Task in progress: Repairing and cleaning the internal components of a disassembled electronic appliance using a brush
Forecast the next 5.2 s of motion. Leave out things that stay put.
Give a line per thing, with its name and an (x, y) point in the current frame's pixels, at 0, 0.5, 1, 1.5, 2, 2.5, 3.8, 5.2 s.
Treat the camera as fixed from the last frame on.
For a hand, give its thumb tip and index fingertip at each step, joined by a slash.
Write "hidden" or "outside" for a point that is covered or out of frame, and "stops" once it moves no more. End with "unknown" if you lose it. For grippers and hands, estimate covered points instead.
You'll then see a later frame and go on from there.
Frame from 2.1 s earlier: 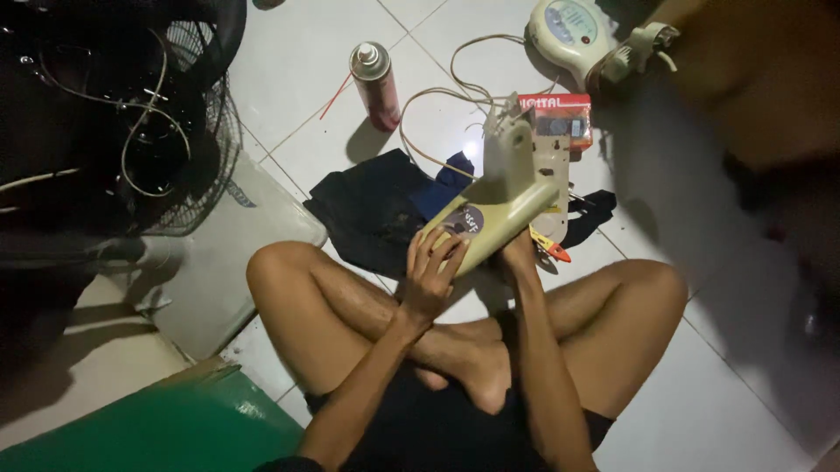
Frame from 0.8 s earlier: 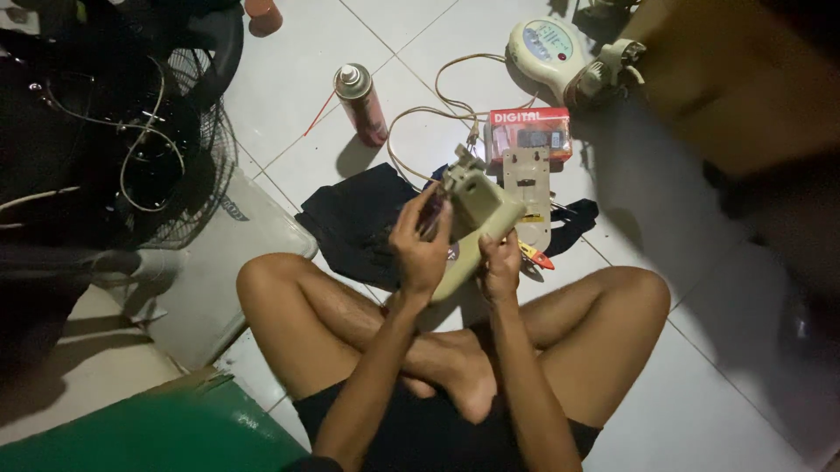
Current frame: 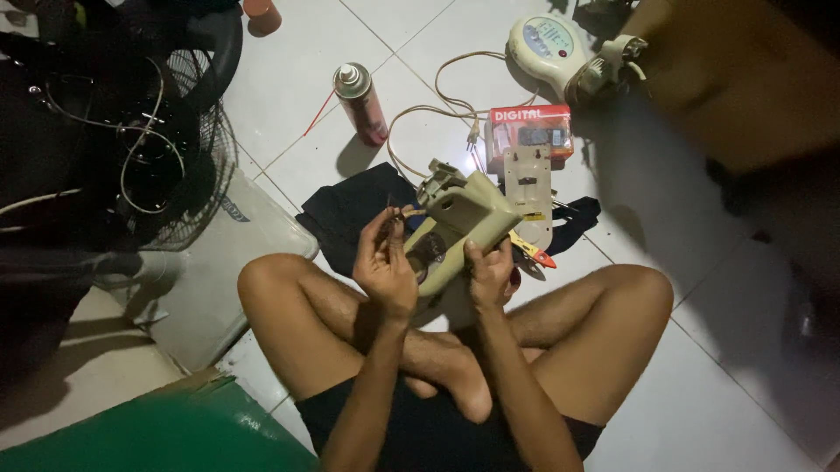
beige fan base housing with wires: (459, 226) (483, 227) (485, 222) (466, 218) (476, 224) (474, 230) (462, 244) (462, 253)
left hand: (401, 221)/(393, 208) (401, 245)/(384, 230) (370, 238)/(363, 224) (409, 245)/(366, 218) (449, 244)/(428, 205) (452, 237)/(446, 202) (417, 252)/(427, 248) (431, 267)/(435, 269)
right hand: (468, 240)/(490, 230) (509, 229)/(519, 217) (489, 242)/(514, 223) (461, 248)/(494, 222) (486, 242)/(508, 218) (492, 236)/(501, 218) (495, 236)/(480, 226) (512, 245)/(495, 238)

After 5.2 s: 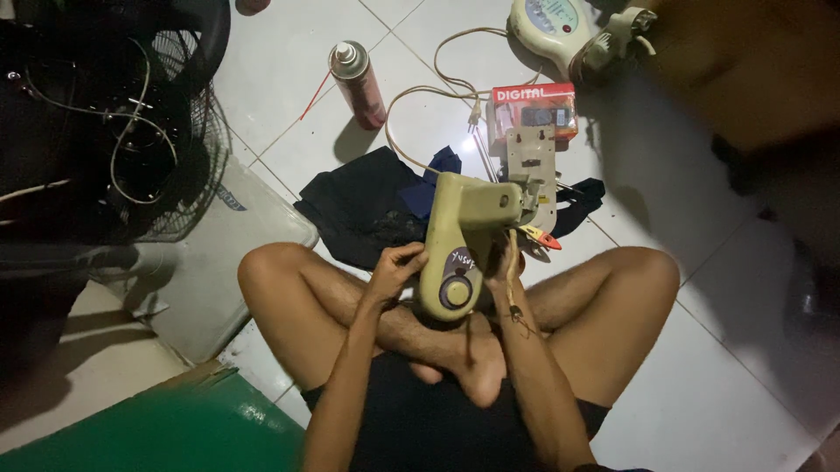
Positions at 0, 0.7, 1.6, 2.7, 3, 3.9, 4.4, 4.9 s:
beige fan base housing with wires: (462, 239) (462, 237) (451, 232) (435, 209) (422, 200) (419, 202) (417, 203) (413, 205)
long black-handled screwdriver: hidden hidden hidden hidden (501, 182) (501, 182) (506, 194) (522, 209)
left hand: (430, 256)/(434, 257) (427, 250)/(433, 248) (413, 238)/(427, 241) (426, 183)/(404, 163) (412, 178)/(387, 163) (434, 173)/(414, 155) (436, 172)/(415, 153) (434, 178)/(407, 146)
right hand: (513, 228)/(496, 221) (507, 220)/(493, 221) (487, 219)/(478, 207) (449, 227)/(467, 208) (530, 212)/(539, 200) (517, 213)/(514, 207) (508, 213)/(519, 205) (527, 224)/(537, 207)

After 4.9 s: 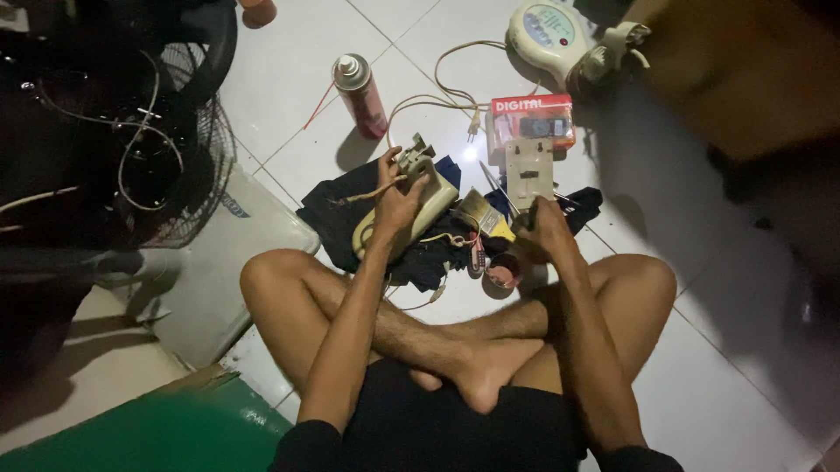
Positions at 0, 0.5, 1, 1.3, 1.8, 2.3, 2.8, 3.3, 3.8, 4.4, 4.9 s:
long black-handled screwdriver: (516, 212) (500, 243) (488, 239) (486, 239) (487, 243) (485, 245) (481, 249) (486, 247) (493, 241) (488, 224) (498, 244)
left hand: (431, 181)/(406, 150) (435, 183)/(414, 162) (433, 187)/(415, 165) (435, 185)/(417, 164) (435, 188)/(419, 168) (434, 188)/(424, 153) (434, 189)/(427, 155) (434, 189)/(429, 158) (435, 189)/(429, 156) (435, 186)/(429, 153) (442, 190)/(434, 161)
right hand: (521, 230)/(530, 214) (513, 263)/(504, 235) (497, 255)/(486, 233) (498, 259)/(489, 234) (493, 264)/(486, 239) (491, 269)/(488, 245) (486, 270)/(480, 247) (491, 267)/(481, 247) (497, 251)/(484, 234) (508, 255)/(492, 221) (519, 254)/(504, 242)

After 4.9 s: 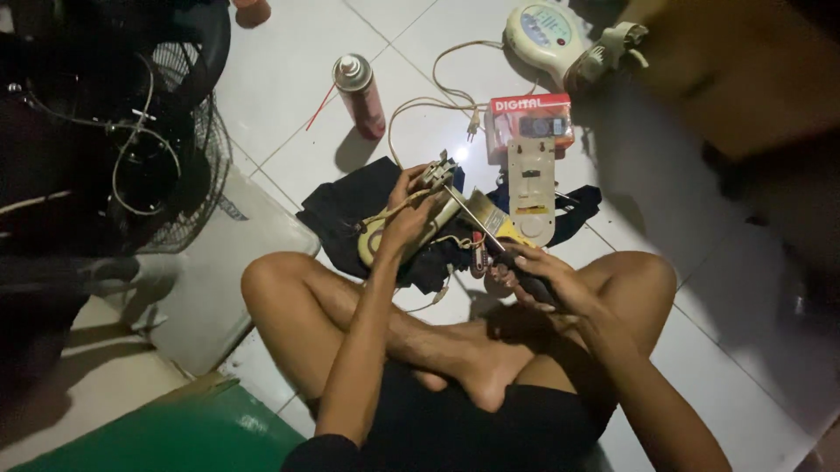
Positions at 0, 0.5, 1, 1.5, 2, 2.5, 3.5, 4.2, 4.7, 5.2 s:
right hand: (521, 258)/(506, 247) (509, 267)/(523, 247) (521, 288)/(535, 248) (528, 277)/(520, 266) (531, 267)/(518, 278) (516, 286)/(526, 256) (516, 269)/(506, 277) (510, 280)/(503, 274) (513, 286)/(519, 255) (515, 289)/(513, 261)

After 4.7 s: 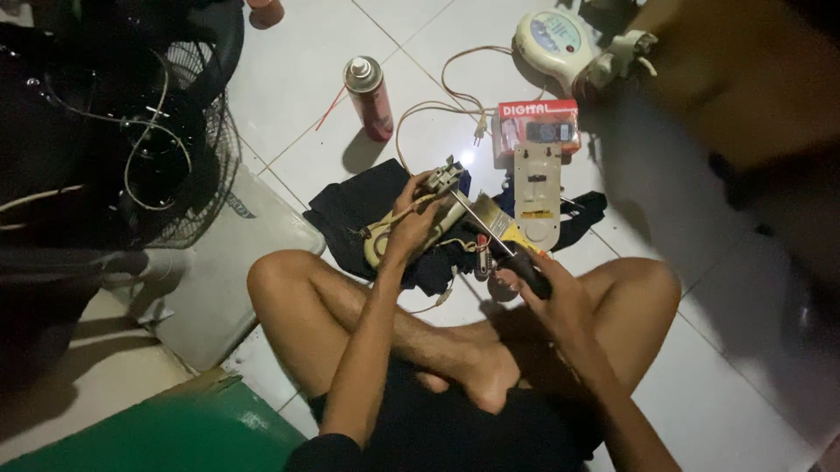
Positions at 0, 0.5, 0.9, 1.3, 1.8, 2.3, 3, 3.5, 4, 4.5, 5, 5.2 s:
long black-handled screwdriver: (508, 250) (509, 256) (509, 264) (511, 256) (512, 256) (507, 261) (506, 259) (509, 263) (503, 266) (525, 252) (514, 262) (515, 263)
right hand: (517, 286)/(524, 256) (519, 290)/(517, 262) (505, 288)/(512, 283) (516, 289)/(522, 258) (540, 269)/(522, 279) (513, 291)/(522, 276) (514, 293)/(525, 277) (515, 292)/(522, 271) (522, 285)/(514, 288) (530, 275)/(541, 254) (523, 280)/(520, 275) (520, 289)/(530, 269)

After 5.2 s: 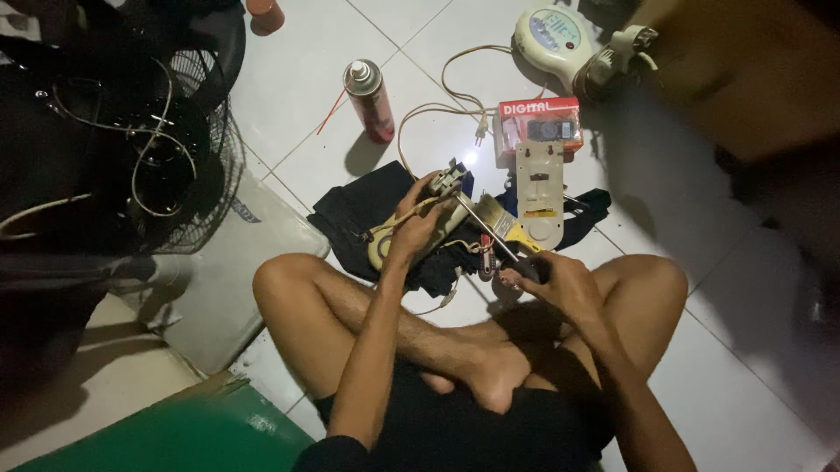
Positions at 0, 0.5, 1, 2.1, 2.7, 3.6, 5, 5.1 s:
beige fan base housing with wires: (423, 223) (424, 223) (430, 233) (418, 207) (418, 216) (414, 204) (421, 217) (422, 215)
long black-handled screwdriver: (516, 260) (515, 260) (527, 263) (526, 270) (531, 282) (475, 178) (500, 250) (498, 251)
left hand: (451, 204)/(441, 173) (449, 204)/(443, 172) (436, 216)/(446, 184) (465, 222)/(457, 188) (470, 232)/(460, 191) (396, 127)/(400, 127) (387, 173)/(396, 163) (393, 172)/(405, 165)
right hand: (522, 286)/(531, 265) (516, 279)/(517, 258) (530, 285)/(538, 259) (531, 293)/(522, 277) (534, 304)/(526, 286) (490, 191)/(488, 185) (500, 267)/(500, 248) (497, 268)/(495, 250)

